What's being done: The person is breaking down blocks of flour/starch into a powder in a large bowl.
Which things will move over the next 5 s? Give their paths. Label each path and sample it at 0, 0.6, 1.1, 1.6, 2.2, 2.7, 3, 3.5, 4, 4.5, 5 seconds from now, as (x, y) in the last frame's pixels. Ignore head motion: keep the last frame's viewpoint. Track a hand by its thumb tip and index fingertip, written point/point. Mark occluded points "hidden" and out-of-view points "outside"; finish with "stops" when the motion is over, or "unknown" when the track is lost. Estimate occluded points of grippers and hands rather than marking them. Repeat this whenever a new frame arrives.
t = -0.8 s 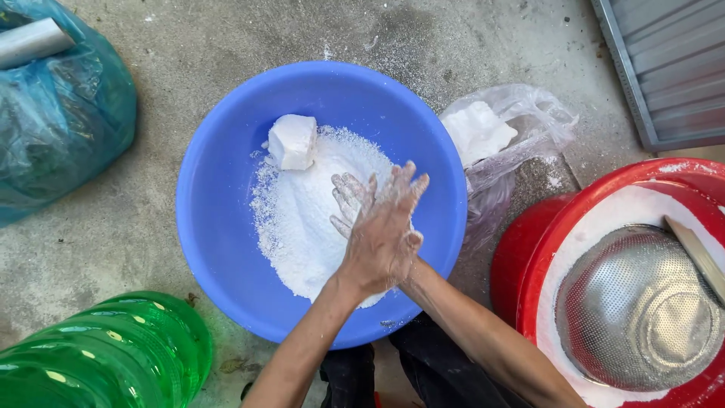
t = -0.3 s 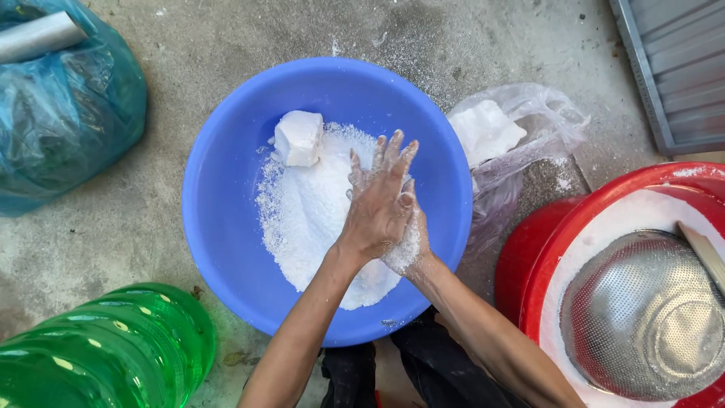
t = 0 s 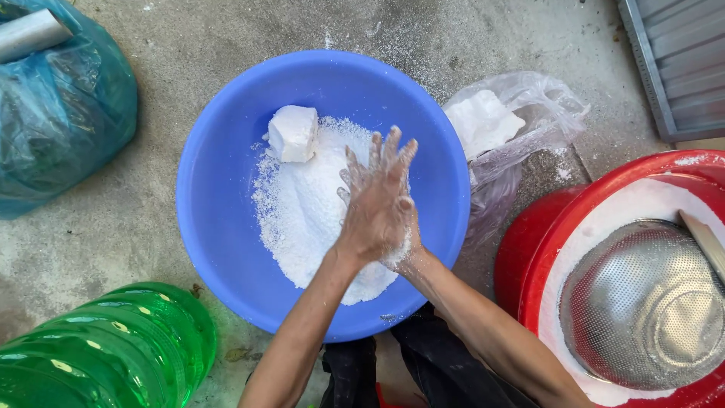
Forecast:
small white starch chunk: hidden hidden hidden hidden hidden hidden hidden hidden (399, 168) (399, 183) (427, 164)
left hand: (411, 201)/(413, 144) (408, 205)/(408, 145) (391, 178)/(386, 120) (405, 196)/(395, 145) (303, 166)/(306, 136) (294, 158)/(301, 132) (293, 158)/(300, 130) (322, 154)/(297, 112) (407, 164)/(394, 169) (388, 161)/(387, 178) (399, 190)/(393, 182)
right hand: (404, 194)/(375, 184) (409, 185)/(390, 157) (399, 182)/(367, 169) (414, 169)/(367, 161) (392, 169)/(380, 169) (388, 174)/(379, 172) (384, 175)/(375, 173) (389, 165)/(381, 159) (416, 161)/(406, 168) (408, 164)/(398, 176) (425, 166)/(430, 152)

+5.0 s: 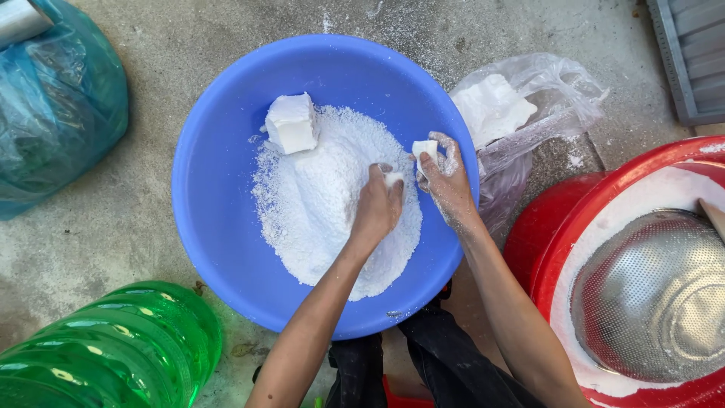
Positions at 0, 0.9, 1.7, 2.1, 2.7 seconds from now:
small white starch chunk: (425, 152) (412, 204) stops
small white starch lump: (393, 179) (332, 205) (315, 211) (328, 215) (370, 203)
left hand: (395, 179)/(389, 171) (304, 180)/(317, 175) (295, 174)/(312, 198) (297, 183)/(323, 198) (380, 193)/(373, 192)
right hand: (422, 154)/(427, 139) (343, 216)/(343, 199) (401, 209)/(396, 191) (365, 195)/(352, 199) (385, 195)/(368, 197)

